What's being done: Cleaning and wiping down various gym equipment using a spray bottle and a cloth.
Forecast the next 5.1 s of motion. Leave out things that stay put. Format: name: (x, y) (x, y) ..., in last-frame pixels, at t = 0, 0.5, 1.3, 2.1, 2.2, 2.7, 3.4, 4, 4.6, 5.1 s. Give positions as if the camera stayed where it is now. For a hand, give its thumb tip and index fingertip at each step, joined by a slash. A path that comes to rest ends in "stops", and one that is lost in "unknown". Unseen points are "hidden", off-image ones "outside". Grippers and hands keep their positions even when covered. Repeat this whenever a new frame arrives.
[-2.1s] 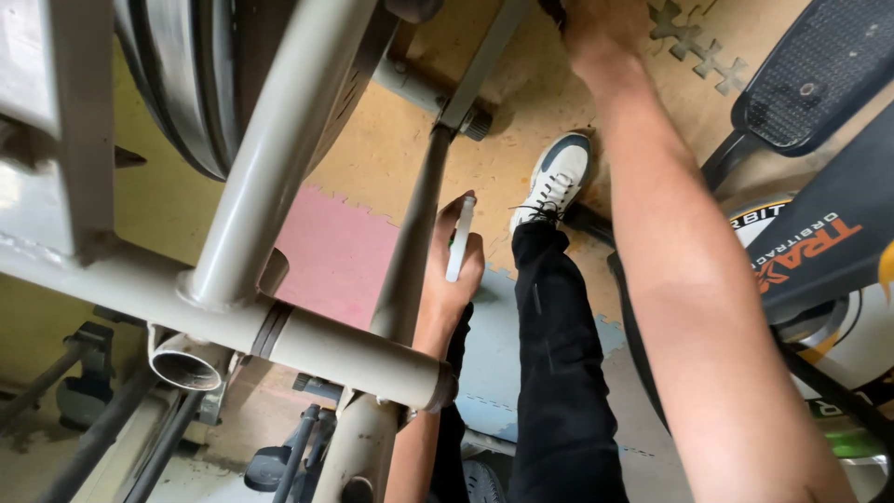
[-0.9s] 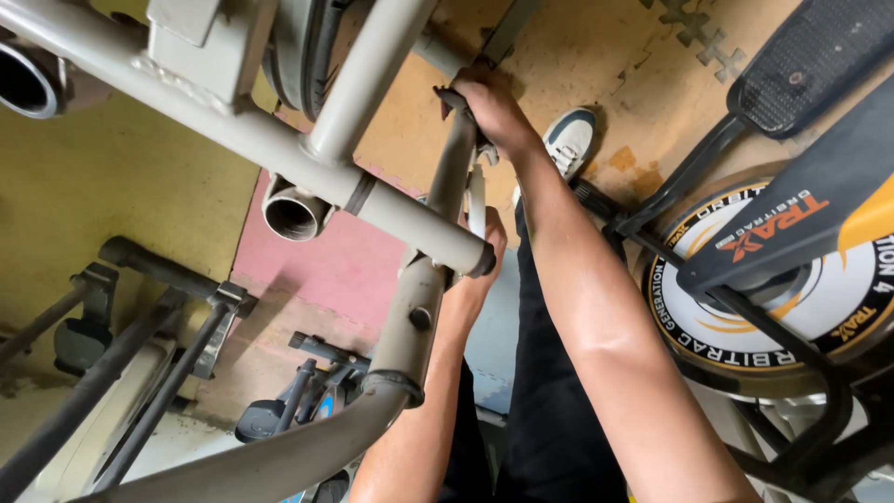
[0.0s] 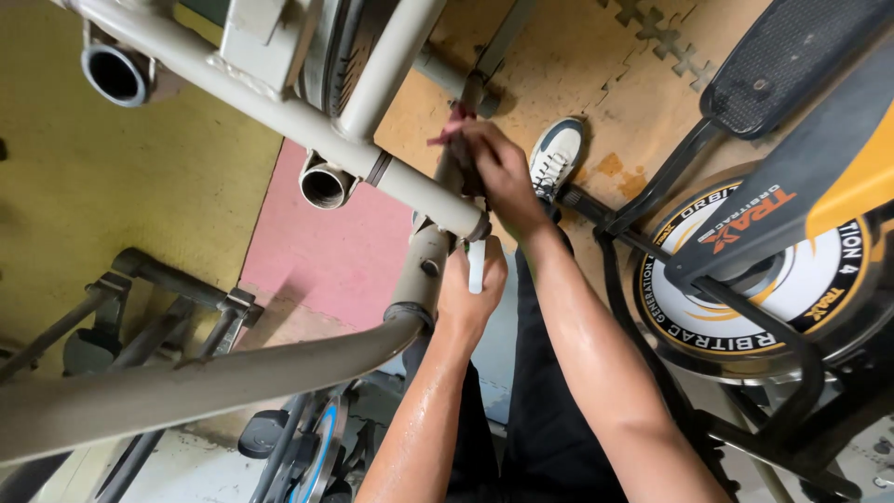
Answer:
green spray bottle with white trigger head: (476, 272) (510, 238) (425, 245) (381, 193) (381, 174) (404, 113) (358, 74) (354, 73) (337, 77) (284, 90)
maroon and grey cleaning cloth: (461, 142) (538, 132) (518, 128) (438, 87) (440, 70) (471, 28) (365, 7) outside outside (382, 39)
left hand: (493, 253)/(491, 261) (520, 216)/(518, 178) (414, 220)/(414, 204) (345, 169)/(346, 151) (345, 146)/(348, 126) (383, 79)/(389, 69) (335, 41)/(341, 40) (336, 45)/(347, 39) (310, 41)/(322, 33) (251, 72)/(244, 45)
right hand: (471, 133)/(449, 135) (595, 87)/(533, 94) (504, 134)/(515, 112) (445, 86)/(446, 75) (447, 76)/(446, 58) (469, 35)/(480, 20) (376, 57)/(363, 15) outside (344, 35)/outside (379, 37)/(376, 48)

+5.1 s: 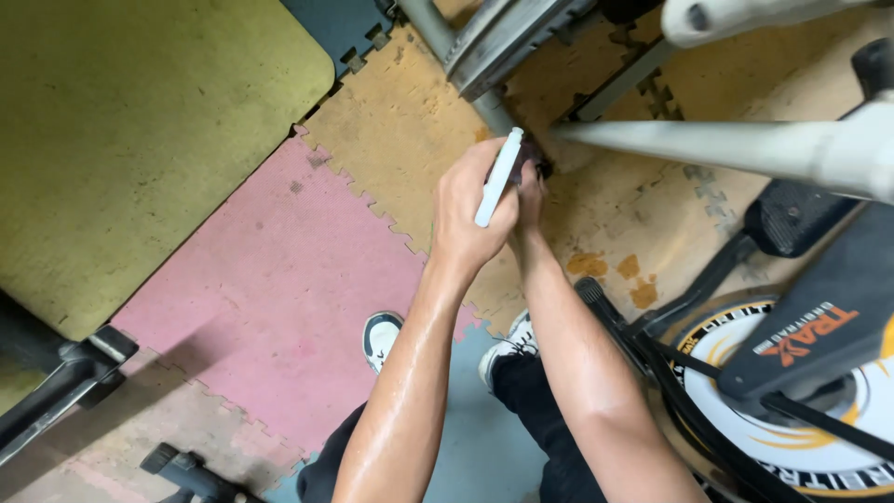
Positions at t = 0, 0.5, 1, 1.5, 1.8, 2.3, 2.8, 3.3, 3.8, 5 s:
green spray bottle with white trigger head: (492, 196) (490, 249) (512, 253) (383, 267) (383, 267) (354, 231) (368, 236) (394, 233) (511, 237) (457, 92)
maroon and grey cleaning cloth: (527, 156) (541, 226) (548, 245) (488, 253) (475, 253) (393, 216) (389, 223) (431, 231) (553, 262) outside
grey elliptical flywheel: (510, 39) (510, 39) hidden hidden hidden hidden hidden hidden hidden outside
left hand: (508, 178)/(513, 144) (539, 238)/(541, 216) (543, 267)/(538, 224) (473, 270)/(459, 246) (457, 265)/(437, 239) (347, 227)/(324, 205) (347, 231)/(314, 202) (396, 256)/(398, 234) (522, 297)/(531, 247) outside
right hand: (531, 156)/(507, 156) (572, 225)/(551, 210) (574, 251)/(547, 226) (511, 254)/(488, 242) (497, 247)/(475, 238) (410, 209)/(396, 204) (403, 213)/(389, 212) (448, 226)/(430, 225) (570, 267)/(548, 256) outside

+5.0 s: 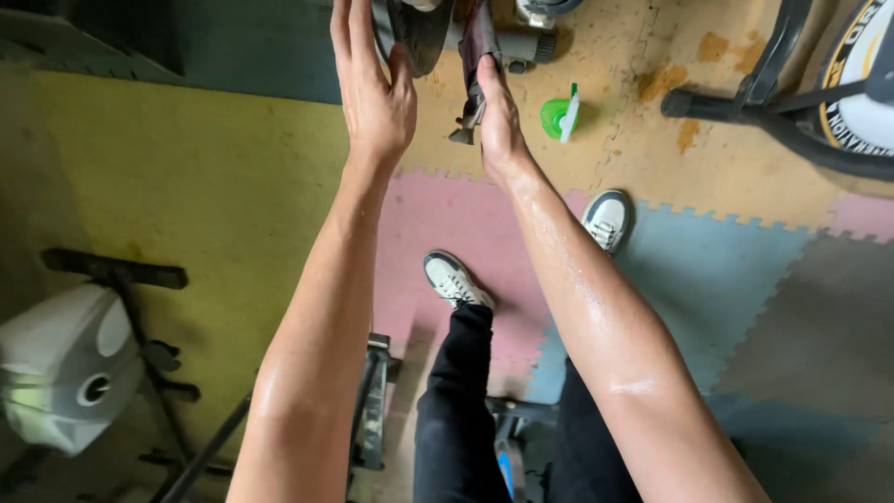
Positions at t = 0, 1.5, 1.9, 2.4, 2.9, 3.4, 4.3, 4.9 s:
grey elliptical flywheel: (416, 31) outside outside (363, 26) hidden hidden outside outside
left hand: (394, 48)/outside outside (380, 19)/(371, 6) (369, 38)/(337, 7) (336, 2)/outside (328, 10)/(334, 8) (330, 35)/outside (334, 34)/outside
right hand: (491, 61)/(482, 48) (407, 16)/(401, 4) (398, 16)/(390, 8) (427, 27)/(414, 10) (439, 70)/(417, 48) (449, 69)/(418, 45) outside outside

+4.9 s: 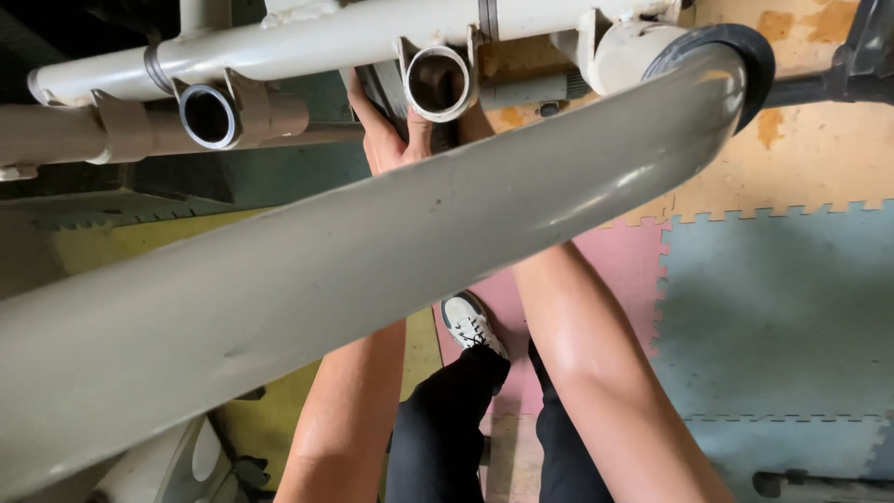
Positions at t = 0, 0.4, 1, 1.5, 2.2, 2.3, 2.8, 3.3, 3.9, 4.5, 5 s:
maroon and grey cleaning cloth: hidden (455, 148) (468, 171) (474, 159) (474, 175) (477, 178) hidden hidden hidden hidden hidden
grey elliptical flywheel: (394, 95) (400, 107) (426, 113) (426, 115) (424, 126) (425, 126) (432, 128) (433, 123) (426, 92) (427, 102) (419, 96)
left hand: (425, 165)/(385, 124) (424, 144)/(368, 92) (413, 80)/(377, 60) (417, 85)/(380, 64) (445, 172)/(418, 144) (461, 169)/(405, 125) (426, 107)/(376, 75) (430, 113)/(384, 85) (452, 160)/(398, 116) (428, 78)/(376, 52) (424, 78)/(375, 63)
right hand: (437, 92)/(363, 73) (460, 102)/(393, 95) (491, 152)/(446, 152) (470, 142)/(443, 146) (482, 129)/(467, 137) (481, 136)/(476, 126) (458, 114)/(456, 94) (475, 113)/(456, 105) (486, 79)/(421, 65) (471, 79)/(460, 63) (444, 81)/(430, 77)

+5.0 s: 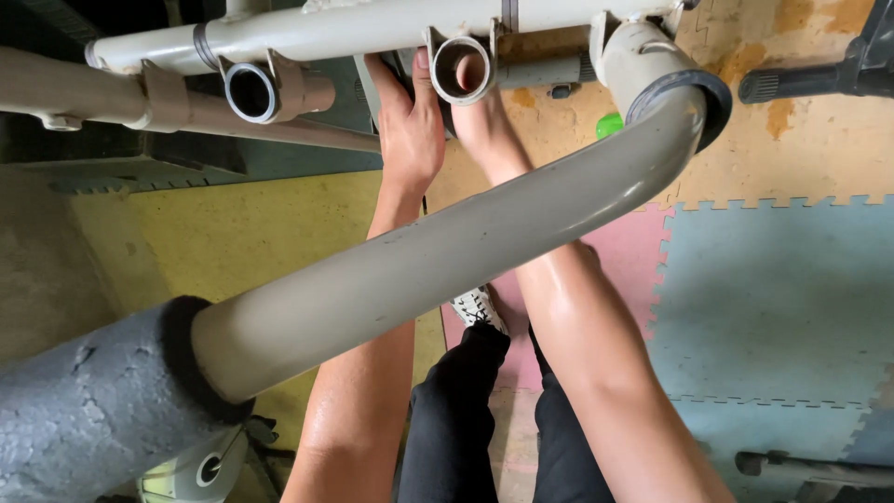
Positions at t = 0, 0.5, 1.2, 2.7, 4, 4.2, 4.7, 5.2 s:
green spray bottle with white trigger head: (609, 127) (609, 127) hidden (751, 406) hidden outside outside hidden
maroon and grey cleaning cloth: hidden hidden (493, 104) outside hidden outside outside (354, 188)
grey elliptical handlebar with black foam grip: (196, 361) (196, 361) (196, 361) (196, 361) (196, 361) (196, 361) (196, 361) (193, 399)
grey elliptical flywheel: (413, 73) (407, 76) outside stops
left hand: (417, 55)/(367, 35) (419, 65)/(366, 43) (491, 150)/(458, 125) (681, 346)/(708, 276) unknown
right hand: (440, 56)/(426, 51) (442, 59)/(436, 53) (502, 106)/(508, 81) (837, 459)/(762, 401) unknown

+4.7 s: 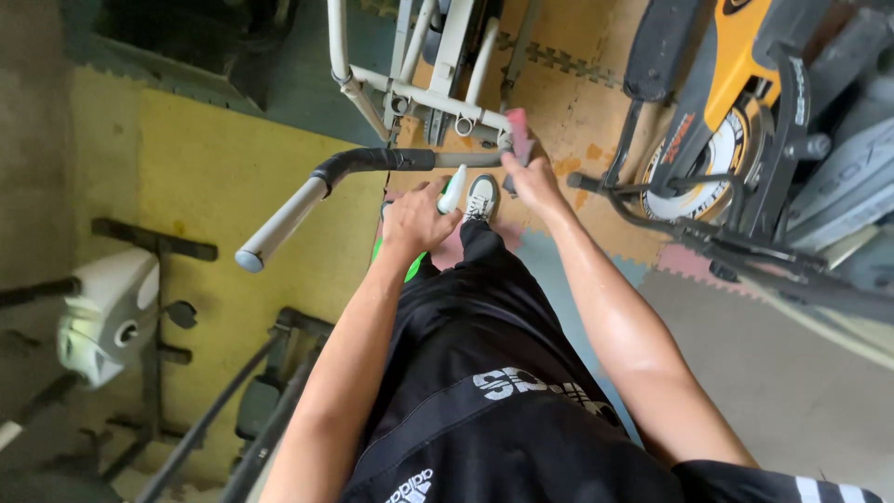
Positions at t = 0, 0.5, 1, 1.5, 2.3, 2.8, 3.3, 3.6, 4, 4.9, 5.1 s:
green spray bottle with white trigger head: (423, 228) (444, 213) (427, 219) (401, 181) (373, 201) (363, 210) (362, 215) (364, 211) (421, 194) (465, 151) (459, 126)
maroon and grey cleaning cloth: (518, 140) (442, 149) (490, 117) (439, 120) (381, 129) (366, 129) (394, 128) (417, 125) (492, 90) (531, 56) (530, 37)
grey elliptical handlebar with black foam grip: (370, 159) (371, 183) (383, 181) (381, 122) (364, 134) (342, 138) (331, 148) (335, 140) (402, 116) (324, 142) (324, 142)
left hand: (457, 210)/(446, 182) (459, 191)/(431, 159) (434, 192)/(386, 159) (413, 157)/(366, 104) (384, 208)/(356, 135) (371, 227)/(361, 158) (375, 217)/(362, 165) (375, 218)/(357, 153) (442, 184)/(413, 120) (483, 117)/(456, 55) (486, 76)/(460, 23)
right hand: (510, 154)/(512, 142) (445, 173)/(425, 142) (490, 139)/(470, 117) (445, 144)/(423, 102) (397, 146)/(358, 119) (372, 159)/(349, 134) (382, 158)/(359, 128) (424, 137)/(399, 107) (492, 107)/(472, 81) (529, 62)/(526, 36) (527, 43)/(524, 15)

